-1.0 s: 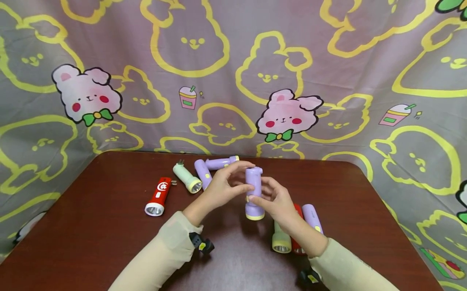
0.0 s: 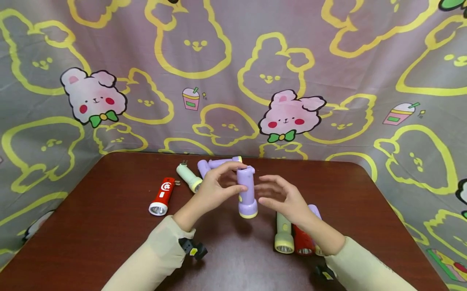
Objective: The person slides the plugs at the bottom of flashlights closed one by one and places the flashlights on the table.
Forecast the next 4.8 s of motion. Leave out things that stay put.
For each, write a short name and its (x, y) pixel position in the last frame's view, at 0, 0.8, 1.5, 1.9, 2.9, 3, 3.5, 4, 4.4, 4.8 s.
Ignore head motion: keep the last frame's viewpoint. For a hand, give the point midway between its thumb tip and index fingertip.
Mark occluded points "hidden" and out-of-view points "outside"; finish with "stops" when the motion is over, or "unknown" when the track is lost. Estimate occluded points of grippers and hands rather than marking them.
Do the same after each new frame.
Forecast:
purple flashlight: (247, 192) (228, 192) (224, 196) (227, 204) (242, 217) (244, 218) (252, 221) (257, 220) (260, 223) (263, 226)
left hand: (246, 179) (227, 177) (223, 181) (228, 187) (246, 200) (249, 201) (257, 204) (263, 202) (266, 206) (269, 208)
right hand: (258, 191) (289, 201) (289, 220) (287, 227) stops

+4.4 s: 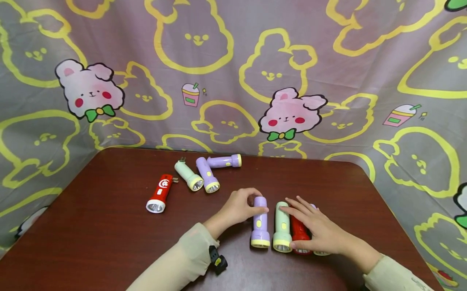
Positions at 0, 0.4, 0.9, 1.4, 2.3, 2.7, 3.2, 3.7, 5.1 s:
left hand: (266, 205) (268, 207) (268, 209) (269, 208) (269, 206) (261, 202) (243, 196) (205, 187) (163, 184)

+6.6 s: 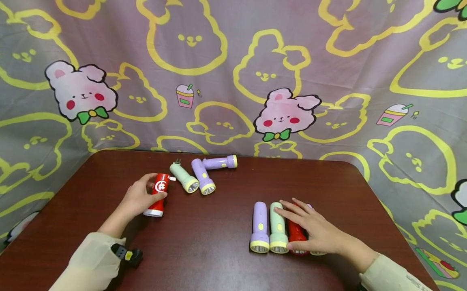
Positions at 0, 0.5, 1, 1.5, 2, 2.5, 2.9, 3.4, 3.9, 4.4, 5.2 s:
red flashlight with white logo: (158, 195) (158, 194) (162, 195) (169, 197) (175, 201) (185, 204) (191, 205) (201, 208) (214, 211) (224, 212) (233, 214)
left hand: (160, 185) (160, 183) (164, 184) (172, 186) (178, 189) (188, 192) (194, 193) (206, 197) (218, 200) (229, 200) (237, 201)

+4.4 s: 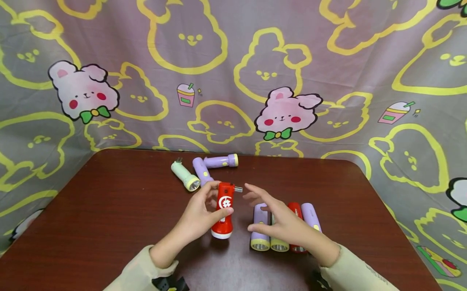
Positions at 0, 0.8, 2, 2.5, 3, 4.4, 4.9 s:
red flashlight with white logo: (224, 210) (233, 212) (237, 215) (237, 217) (237, 217) (233, 218) (222, 218)
left hand: (229, 199) (237, 200) (239, 202) (240, 205) (240, 205) (235, 202) (224, 202)
right hand: (247, 207) (240, 204) (238, 205) (238, 208) (235, 208) (237, 206) (260, 206)

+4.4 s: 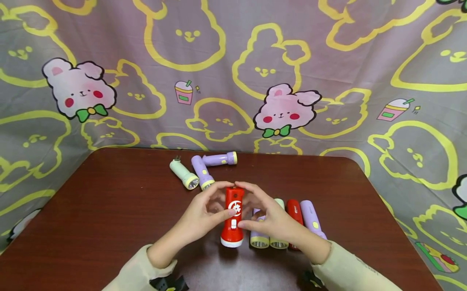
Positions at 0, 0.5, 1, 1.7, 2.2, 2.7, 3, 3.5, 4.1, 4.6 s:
red flashlight with white logo: (233, 217) (221, 216) (208, 214) (206, 214) (214, 217) (223, 218) (228, 219) (235, 217) (239, 218) (240, 219)
left hand: (234, 200) (223, 200) (209, 198) (208, 198) (217, 202) (227, 204) (232, 205) (239, 204) (244, 205) (246, 205)
right hand: (237, 205) (259, 203) (278, 207) (276, 215) (274, 218) stops

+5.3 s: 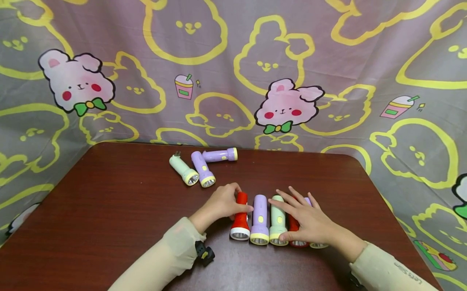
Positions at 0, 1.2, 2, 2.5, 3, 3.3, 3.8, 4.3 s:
left hand: (247, 203) (231, 196) (175, 176) (169, 168) (177, 164) (179, 161) (179, 163) (174, 165)

